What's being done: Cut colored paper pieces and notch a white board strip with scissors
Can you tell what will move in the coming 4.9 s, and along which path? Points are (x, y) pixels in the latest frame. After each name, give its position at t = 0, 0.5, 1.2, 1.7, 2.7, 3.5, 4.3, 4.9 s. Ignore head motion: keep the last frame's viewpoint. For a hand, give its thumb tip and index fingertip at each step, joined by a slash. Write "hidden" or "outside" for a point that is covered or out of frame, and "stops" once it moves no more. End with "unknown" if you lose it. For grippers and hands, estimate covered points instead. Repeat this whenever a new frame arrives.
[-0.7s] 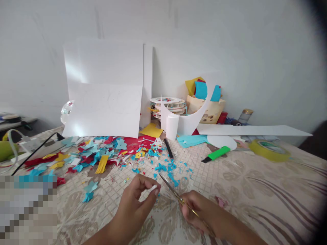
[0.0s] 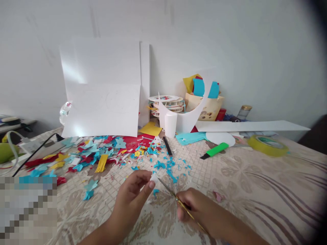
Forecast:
left hand: (153, 181)/(152, 177) (154, 184)/(152, 186) (154, 185)/(150, 192) (151, 182)/(149, 186) (154, 184)/(152, 191) (152, 183)/(151, 170) (152, 183)/(150, 175) (151, 184)/(156, 176)
right hand: (175, 216)/(184, 221) (174, 217)/(182, 221) (172, 215)/(175, 222) (173, 219)/(182, 221) (171, 216)/(176, 223) (172, 217)/(177, 223) (174, 216)/(178, 223) (174, 219)/(180, 224)

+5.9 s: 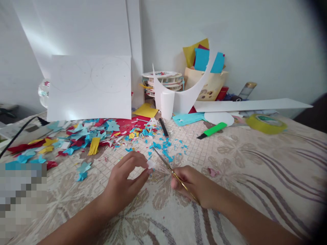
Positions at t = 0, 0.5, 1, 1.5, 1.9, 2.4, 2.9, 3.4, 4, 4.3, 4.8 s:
small white paper piece: (151, 165) (153, 167) (150, 167) (151, 168) (151, 168) (149, 163) (145, 159) (147, 160) (143, 162) (143, 157) (142, 160)
left hand: (148, 170)/(148, 170) (145, 171)/(148, 164) (151, 172)/(157, 172) (156, 179)/(165, 176) (151, 171)/(157, 165) (151, 168)/(150, 160) (146, 163)/(143, 152) (145, 162)/(145, 159) (144, 162)/(144, 164) (143, 158)/(143, 150) (145, 163)/(143, 160)
right hand: (167, 184)/(180, 192) (165, 194)/(173, 196) (164, 193)/(172, 197) (166, 185)/(177, 190) (168, 185)/(173, 190) (167, 188)/(174, 193) (167, 193)/(181, 192) (168, 194)/(182, 193) (166, 194)/(181, 191) (168, 193)/(181, 193) (165, 196)/(179, 192)

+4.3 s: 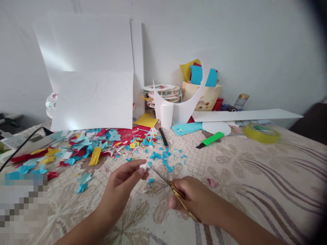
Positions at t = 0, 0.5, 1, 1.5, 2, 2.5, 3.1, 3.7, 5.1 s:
gold-handled scissors: (171, 184) (170, 185) (171, 184) (171, 185) (172, 193) (174, 195) (173, 194) (174, 193) (174, 202)
small white paper piece: (144, 167) (144, 170) (146, 169) (147, 168) (150, 178) (153, 178) (153, 178) (154, 177) (143, 171)
left hand: (144, 168)/(144, 160) (146, 173)/(144, 170) (146, 174)/(145, 167) (145, 175)/(149, 164) (147, 183)/(152, 174) (149, 185)/(156, 175) (148, 185)/(155, 174) (148, 183)/(154, 174) (140, 167)/(148, 166)
right hand: (168, 205)/(182, 205) (166, 208)/(180, 204) (168, 205)/(177, 205) (168, 207)/(177, 206) (173, 220)/(185, 216) (174, 221)/(185, 216) (174, 215)/(179, 219) (176, 210)/(175, 219) (178, 221)/(189, 216)

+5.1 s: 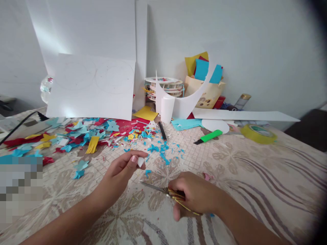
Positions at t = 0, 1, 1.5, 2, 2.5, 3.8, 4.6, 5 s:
gold-handled scissors: (169, 192) (173, 188) (173, 184) (168, 181) (166, 181) (164, 179) (168, 177) (166, 177)
small white paper piece: (141, 161) (139, 164) (143, 164) (144, 168) (144, 167) (144, 165) (145, 164) (144, 161)
left hand: (138, 157)/(146, 157) (135, 158)/(143, 164) (145, 165)/(139, 165) (143, 169)/(142, 171) (142, 168)/(144, 169) (142, 168)/(141, 168) (144, 166)/(142, 164) (143, 163)/(146, 157)
right hand: (172, 209)/(183, 205) (178, 206)/(183, 209) (171, 204)/(176, 204) (171, 203)/(176, 203) (170, 193)/(174, 196) (163, 193)/(173, 193) (163, 191)/(171, 194) (165, 189)/(165, 197)

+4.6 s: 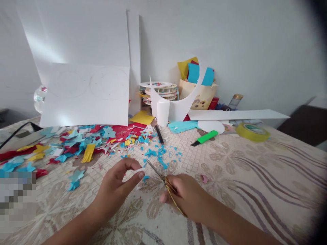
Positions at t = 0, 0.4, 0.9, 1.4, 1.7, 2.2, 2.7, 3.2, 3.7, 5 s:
gold-handled scissors: (166, 182) (164, 182) (161, 182) (160, 184) (161, 185) (160, 191) (160, 191) (169, 172) stops
small white paper piece: (142, 170) (140, 167) (141, 167) (140, 170) (139, 167) (137, 172) (140, 174) (157, 164) hidden hidden
left hand: (140, 173)/(139, 170) (139, 170)/(143, 163) (141, 173)/(143, 165) (139, 175)/(141, 166) (138, 170)/(141, 167) (137, 173)/(138, 170) (139, 178)/(135, 173) (141, 179)/(137, 179) (155, 201)/(162, 186) (140, 175)/(150, 171)
right hand: (162, 197)/(170, 200) (163, 195)/(164, 203) (161, 191)/(167, 191) (161, 191)/(165, 187) (164, 193)/(167, 197) (161, 202)/(167, 206) (163, 201)/(166, 205) (165, 180)/(166, 188) (161, 178)/(170, 185) (167, 203)/(162, 160)

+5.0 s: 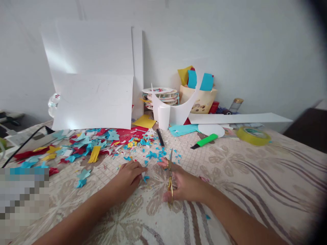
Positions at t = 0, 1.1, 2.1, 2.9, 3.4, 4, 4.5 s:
gold-handled scissors: (170, 173) hidden hidden hidden (168, 162) stops
left hand: (141, 175)/(151, 172) (142, 176)/(153, 175) (145, 180)/(146, 176) (149, 185)/(159, 178) (149, 188)/(162, 178) (147, 188)/(158, 178) (144, 185)/(154, 186)

